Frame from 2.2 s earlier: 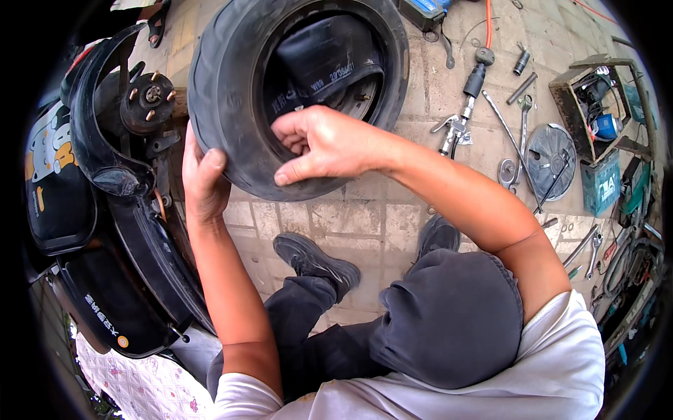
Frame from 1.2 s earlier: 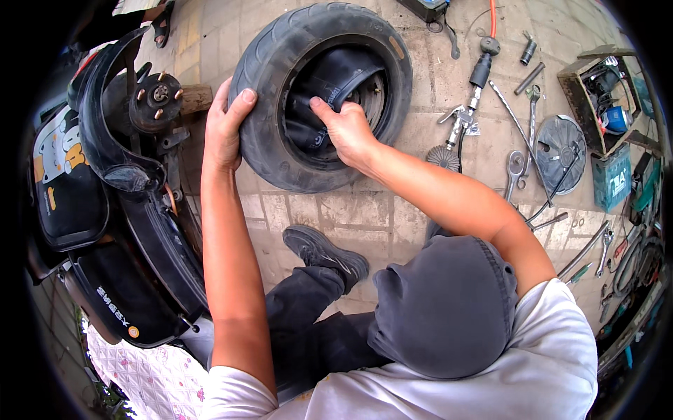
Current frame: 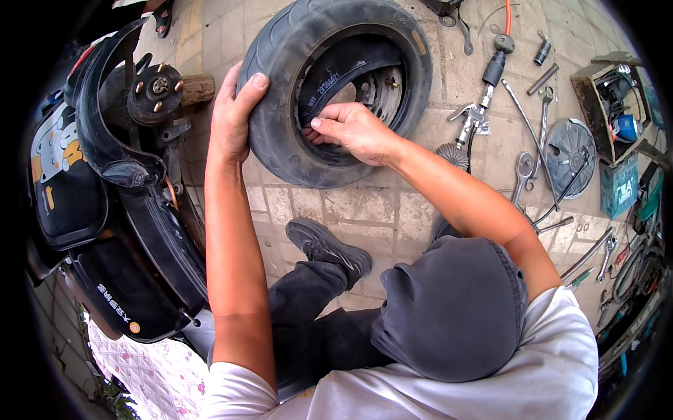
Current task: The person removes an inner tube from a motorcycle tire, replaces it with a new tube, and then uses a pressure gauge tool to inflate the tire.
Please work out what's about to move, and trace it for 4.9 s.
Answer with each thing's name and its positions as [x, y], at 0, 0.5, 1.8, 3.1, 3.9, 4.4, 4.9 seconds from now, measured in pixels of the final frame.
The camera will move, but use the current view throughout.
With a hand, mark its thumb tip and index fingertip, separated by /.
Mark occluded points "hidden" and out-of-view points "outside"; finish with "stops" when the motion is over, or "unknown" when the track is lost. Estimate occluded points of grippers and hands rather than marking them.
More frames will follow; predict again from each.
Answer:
black tire on steel rim: [336, 91] [330, 97] [361, 121] [360, 121] [370, 116] [368, 116] [363, 130]
black rubber inner tube: [336, 73] [324, 77] [325, 109] [323, 135] [320, 116] hidden hidden
left hand: [259, 74]/[265, 60] [242, 85]/[259, 78] [343, 79]/[343, 36] [349, 75]/[336, 39] [353, 65]/[353, 33] [334, 73]/[316, 51] [348, 74]/[349, 53]
right hand: [310, 125]/[305, 131] [311, 127]/[298, 144] [366, 141]/[366, 104] [364, 109]/[366, 94] [364, 108]/[368, 68] [363, 114]/[366, 74] [351, 118]/[362, 79]

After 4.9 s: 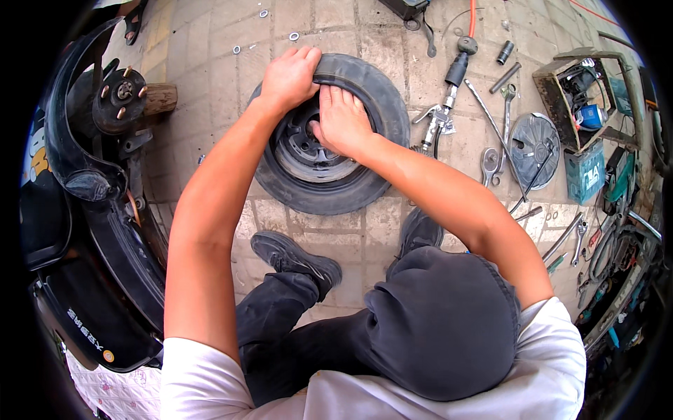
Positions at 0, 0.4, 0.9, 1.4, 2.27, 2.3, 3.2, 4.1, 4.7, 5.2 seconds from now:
black tire on steel rim: [328, 133] [329, 128] [327, 130] [334, 126] [331, 129] [332, 129] [331, 127] [332, 131] [333, 129] [308, 121]
left hand: [314, 77]/[316, 55] [295, 88]/[279, 63] [295, 83]/[289, 55] [287, 94]/[277, 64] [290, 89]/[288, 57] [291, 89]/[290, 57] [276, 105]/[259, 78] [277, 106]/[270, 71] [276, 126]/[246, 95] [275, 134]/[246, 119]
right hand: [316, 122]/[328, 81] [321, 119]/[327, 78] [313, 111]/[307, 80] [321, 112]/[314, 79] [315, 121]/[297, 98] [316, 120]/[298, 98] [315, 117]/[293, 92] [290, 124]/[286, 108] [280, 133]/[274, 119] [375, 117]/[384, 98]

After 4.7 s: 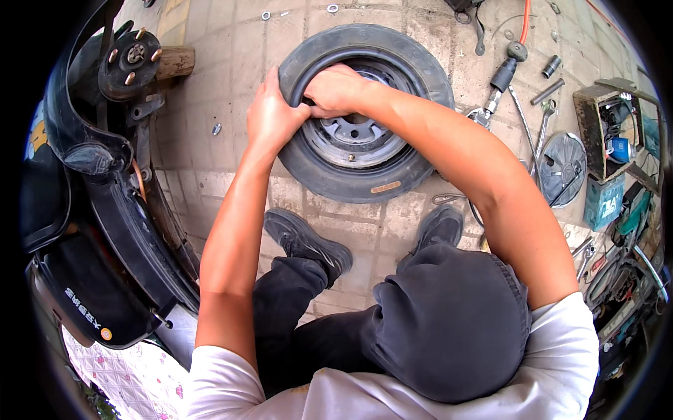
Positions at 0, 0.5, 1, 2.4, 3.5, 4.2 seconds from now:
black tire on steel rim: [363, 113] [338, 103] [342, 95] [345, 89] [345, 86] [349, 84]
long steel tire lever: [530, 143] [530, 143] [530, 143] [441, 72] [383, 102] [390, 48]
left hand: [303, 104]/[272, 68] [300, 113]/[270, 93] [349, 137]/[350, 132] [372, 168]/[362, 126] [307, 102]/[262, 98] [311, 110]/[262, 99]
right hand: [306, 112]/[300, 96] [413, 111]/[424, 91] [394, 153]/[394, 147] [454, 98]/[453, 94] [360, 19]/outside [368, 46]/[372, 60]

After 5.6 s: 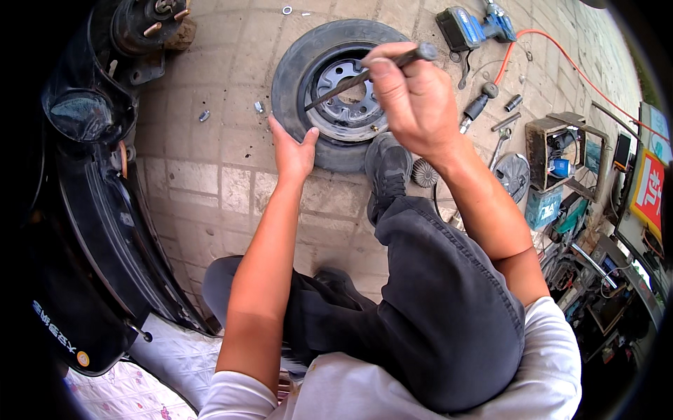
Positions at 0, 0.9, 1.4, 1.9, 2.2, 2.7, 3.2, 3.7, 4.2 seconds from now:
long steel tire lever: [363, 79] [185, 110] [404, 71] [394, 87] [399, 81] [315, 10] [226, 14] [403, 59] [502, 127]
left hand: [314, 129]/[268, 115] [304, 134]/[279, 118] [302, 129]/[265, 115] [301, 126]/[269, 108] [303, 127]/[267, 109] [307, 128]/[269, 113] [294, 110]/[275, 97] [280, 102]/[265, 94] [281, 96]/[274, 92]
right hand: [363, 66]/[368, 66] [165, 120]/[182, 102] [463, 61]/[443, 63] [447, 93]/[433, 91] [438, 80]/[421, 80] outside [197, 9]/[217, 4] outside [508, 90]/[500, 96]

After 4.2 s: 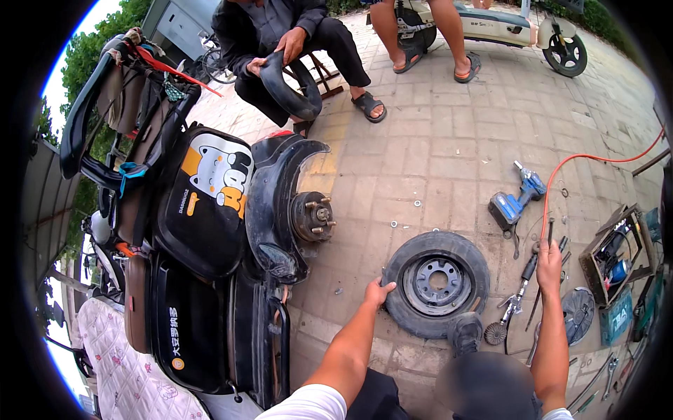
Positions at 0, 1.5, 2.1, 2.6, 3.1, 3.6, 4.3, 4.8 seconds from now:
black tire on steel rim: [436, 285] [459, 280] [460, 280] [459, 279] [458, 279] [459, 278] [460, 279] [446, 285]
long steel tire lever: [544, 275] hidden [516, 282] hidden hidden hidden hidden [502, 295]
left hand: [397, 284]/[392, 280] [424, 304]/[412, 302] [426, 302]/[413, 298] [422, 295]/[409, 289] [421, 295]/[409, 289] [421, 296]/[409, 289] [423, 293]/[413, 285] [407, 296]/[398, 287]
right hand: [540, 244]/[538, 252] [500, 280]/[513, 276] [501, 280]/[513, 276] [500, 281]/[513, 275] [499, 281]/[512, 275] [500, 281]/[513, 275] [500, 280]/[510, 271] [488, 294]/[497, 286]

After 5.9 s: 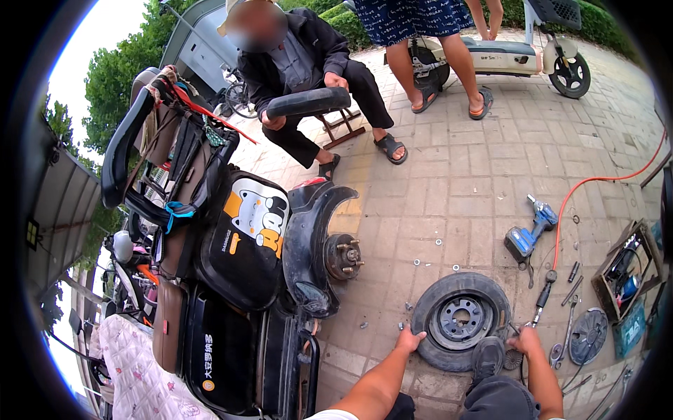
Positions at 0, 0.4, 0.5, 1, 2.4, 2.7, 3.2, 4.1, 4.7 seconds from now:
long steel tire lever: [522, 339] hidden hidden hidden [505, 314] [495, 314] [489, 313] [479, 313] [426, 280]
right hand: [509, 345]/[520, 336] [510, 356]/[520, 353] [509, 354]/[523, 348] [521, 355]/[539, 341] [543, 302]/[534, 307] [534, 307]/[525, 315] [523, 309]/[515, 314] [499, 316]/[495, 311] [417, 282]/[427, 278]

